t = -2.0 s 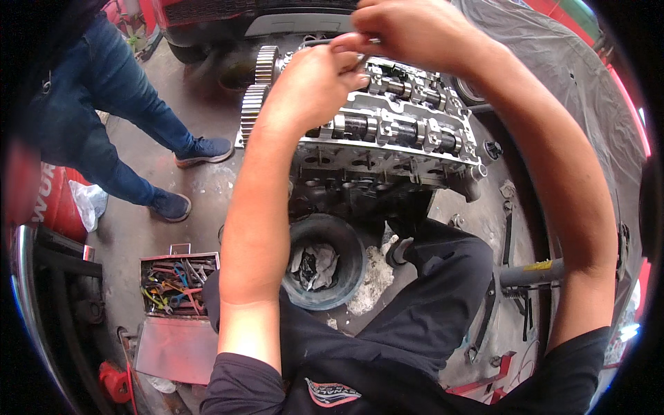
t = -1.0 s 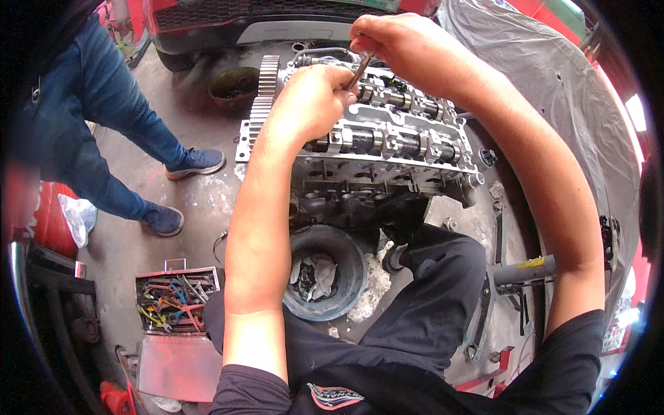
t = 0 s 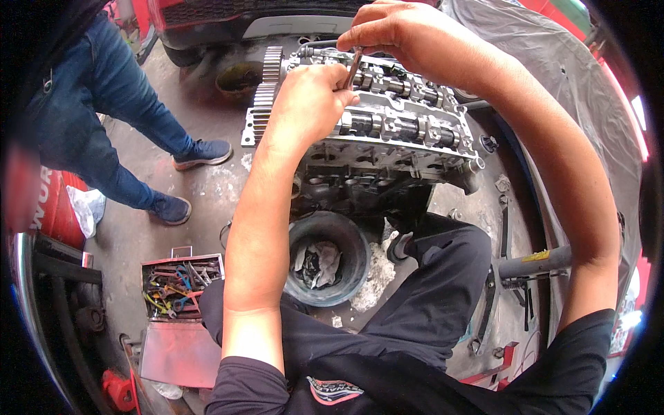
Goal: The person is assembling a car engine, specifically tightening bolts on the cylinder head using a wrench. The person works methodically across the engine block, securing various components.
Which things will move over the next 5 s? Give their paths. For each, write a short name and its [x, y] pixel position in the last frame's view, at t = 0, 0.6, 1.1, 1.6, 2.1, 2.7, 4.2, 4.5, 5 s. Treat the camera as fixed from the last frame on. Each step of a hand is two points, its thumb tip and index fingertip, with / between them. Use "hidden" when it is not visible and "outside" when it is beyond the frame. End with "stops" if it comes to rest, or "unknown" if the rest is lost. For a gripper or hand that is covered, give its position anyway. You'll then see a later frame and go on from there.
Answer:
metal T-handle socket wrench: [355, 62] [356, 64] [357, 65] [361, 67] [353, 63] [406, 67] [390, 46] [386, 60] [383, 68]
left hand: [355, 96]/[343, 86] [347, 100]/[346, 89] [349, 103]/[348, 99] [354, 102]/[353, 96] [351, 90]/[350, 83] [397, 95]/[392, 85] [391, 8]/[393, 25] [425, 31]/[425, 50] [411, 25]/[402, 30]
right hand: [380, 48]/[345, 40] [349, 75]/[352, 62] [370, 56]/[332, 38] [352, 49]/[379, 47] [332, 48]/[331, 29] [409, 53]/[400, 36] [390, 62]/[380, 60] [374, 79]/[363, 80] [382, 96]/[373, 91]

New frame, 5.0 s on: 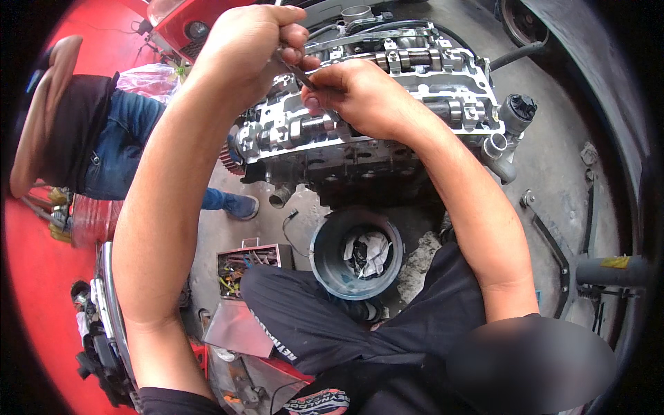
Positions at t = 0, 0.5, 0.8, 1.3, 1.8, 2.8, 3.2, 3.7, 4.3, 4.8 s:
metal T-handle socket wrench: [295, 71] [314, 87] [351, 34] [401, 8] [396, 73] outside [395, 49] [403, 57] [436, 30] [415, 50]
left hand: [290, 9]/[302, 13] [315, 28]/[325, 16] [353, 51]/[338, 28] [402, 6]/outside [383, 19]/[386, 5] outside outside/[370, 6] [392, 50]/[404, 36] [469, 35]/[415, 32] outside/[346, 3]
right hand: [310, 99]/[308, 93] [311, 111]/[317, 108] [333, 107]/[323, 104] [361, 57]/[356, 53] [385, 64]/[377, 67] [391, 59]/[385, 57] [387, 81]/[384, 72] [390, 93]/[391, 87] [403, 92]/[397, 90] [400, 91]/[396, 80]

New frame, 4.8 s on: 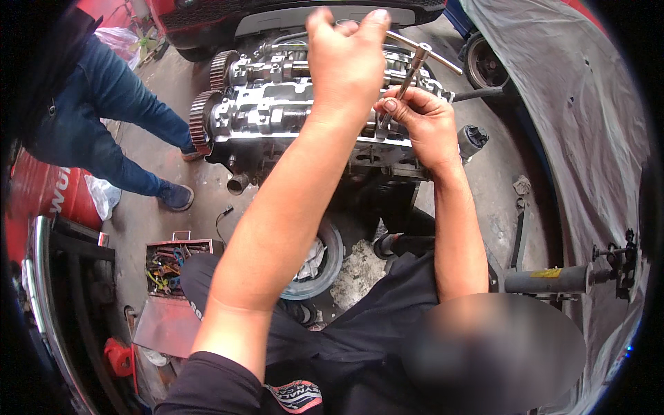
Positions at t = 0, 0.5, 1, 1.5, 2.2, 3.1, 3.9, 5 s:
metal T-handle socket wrench: [411, 73] [422, 65] [410, 63] [393, 63] [397, 66] hidden [299, 23] [319, 57]
left hand: [388, 18]/[371, 18] [415, 24]/[427, 43] [432, 20]/[426, 26] [429, 46]/[420, 56] [411, 40]/[405, 31] [393, 34]/[382, 25] [401, 54]/[373, 43] [306, 7]/[336, 7]
right hand: [384, 102]/[381, 93] [384, 102]/[382, 94] [395, 65]/[389, 60] [381, 82]/[375, 80] [378, 68]/[374, 64] [331, 84]/[332, 70] [331, 93]/[326, 94] [309, 100]/[311, 89]

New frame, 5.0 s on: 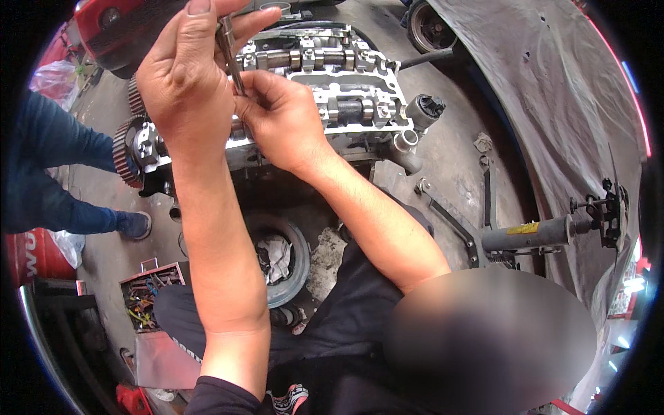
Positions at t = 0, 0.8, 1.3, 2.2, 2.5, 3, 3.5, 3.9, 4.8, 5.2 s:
metal T-handle socket wrench: [230, 54] [336, 19] [344, 19] [350, 42] [354, 36] [325, 41] [367, 20] [391, 47] [399, 42] [386, 38]
left hand: outside outside outside outside/[361, 4] outside outside outside outside/[411, 3] outside [441, 34]/[424, 35]
right hand: [231, 104]/[232, 91] [315, 60]/[312, 53] [323, 59]/[316, 53] [326, 88]/[325, 78] [329, 82]/[330, 68] [305, 94]/[308, 78] [345, 67]/[341, 60] [376, 64]/[369, 59] [382, 54]/[376, 54] [378, 59]/[371, 57]

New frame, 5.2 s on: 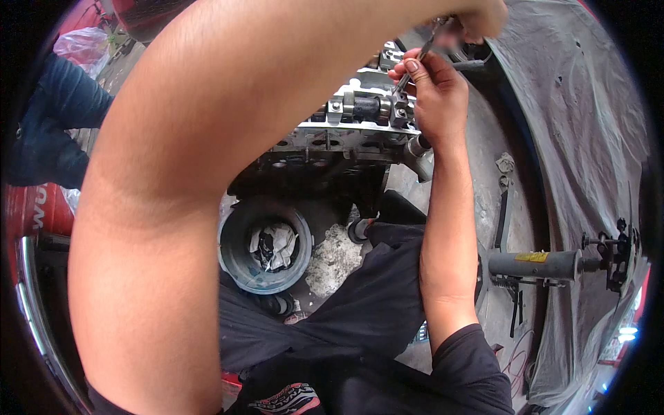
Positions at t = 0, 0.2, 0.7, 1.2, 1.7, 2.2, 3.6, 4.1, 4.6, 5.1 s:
metal T-handle socket wrench: [428, 44] [421, 75] [418, 60] [497, 77] [509, 96] [450, 60] hidden outside [229, 2] [221, 4]
left hand: [483, 48]/[467, 47] [488, 43]/[487, 36] [441, 39]/[437, 32] [524, 95]/[510, 81] [519, 82]/[500, 31] outside/[465, 16] [512, 117]/[513, 96] outside outside outside
right hand: [418, 63]/[411, 60] [424, 56]/[419, 55] [402, 73]/[398, 69] [436, 85]/[443, 71] [435, 86]/[444, 69] [421, 85]/[422, 79] [445, 97]/[462, 70] [221, 32]/[225, 39] [231, 51]/[232, 52] [232, 57]/[239, 56]

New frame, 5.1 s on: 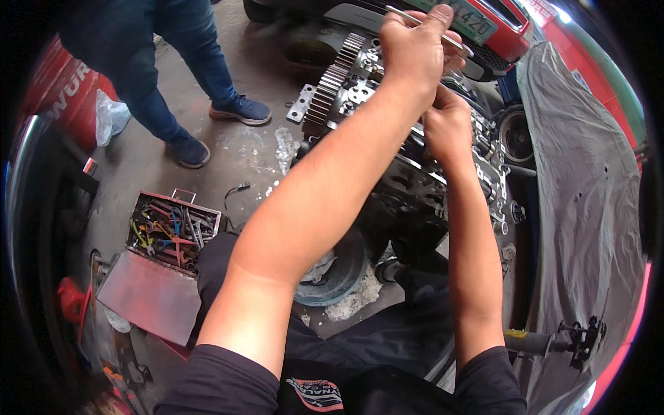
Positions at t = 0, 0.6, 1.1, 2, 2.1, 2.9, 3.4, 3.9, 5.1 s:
metal T-handle socket wrench: [442, 50] [456, 74] [430, 75] [473, 108] [470, 109] [537, 113] [529, 134] [517, 159] [482, 121]
left hand: [445, 9]/[450, 26] [470, 21]/[479, 39] [425, 16]/[432, 30] [498, 66]/[499, 92] [500, 68]/[496, 92] [511, 120]/[515, 112] [508, 136]/[512, 129] [557, 160]/[531, 153] [479, 57]/[499, 85]
right hand: [411, 92]/[411, 93] [414, 98]/[414, 95] [397, 110]/[398, 103] [453, 118]/[447, 115] [451, 118]/[445, 115] [458, 124]/[453, 123] [461, 140]/[460, 132] [462, 141]/[465, 132] [448, 137]/[447, 130]

